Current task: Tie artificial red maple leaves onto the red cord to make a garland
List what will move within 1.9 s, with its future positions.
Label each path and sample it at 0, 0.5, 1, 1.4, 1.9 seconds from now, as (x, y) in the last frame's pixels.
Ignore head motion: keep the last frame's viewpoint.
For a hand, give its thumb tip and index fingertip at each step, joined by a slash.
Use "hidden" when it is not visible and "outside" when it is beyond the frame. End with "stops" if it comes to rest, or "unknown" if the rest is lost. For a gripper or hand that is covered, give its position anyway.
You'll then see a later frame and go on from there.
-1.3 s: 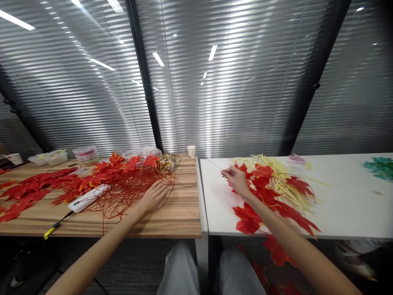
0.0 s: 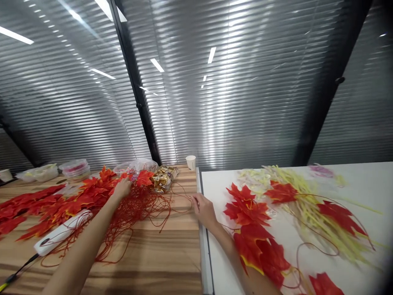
long thin red cord: (139, 208) (129, 212) (123, 218) (113, 218) (113, 220)
red maple leaf sprig: (141, 178) (137, 160) (190, 200) (187, 202) (187, 203)
left hand: (130, 187)/(134, 188) (134, 169)/(133, 170) (191, 199)/(192, 198) (193, 202)/(192, 202) (193, 202)/(192, 202)
right hand: (194, 199)/(191, 200) (195, 198)/(192, 199) (202, 197)/(197, 194) (199, 196)/(198, 197) (196, 199)/(195, 201)

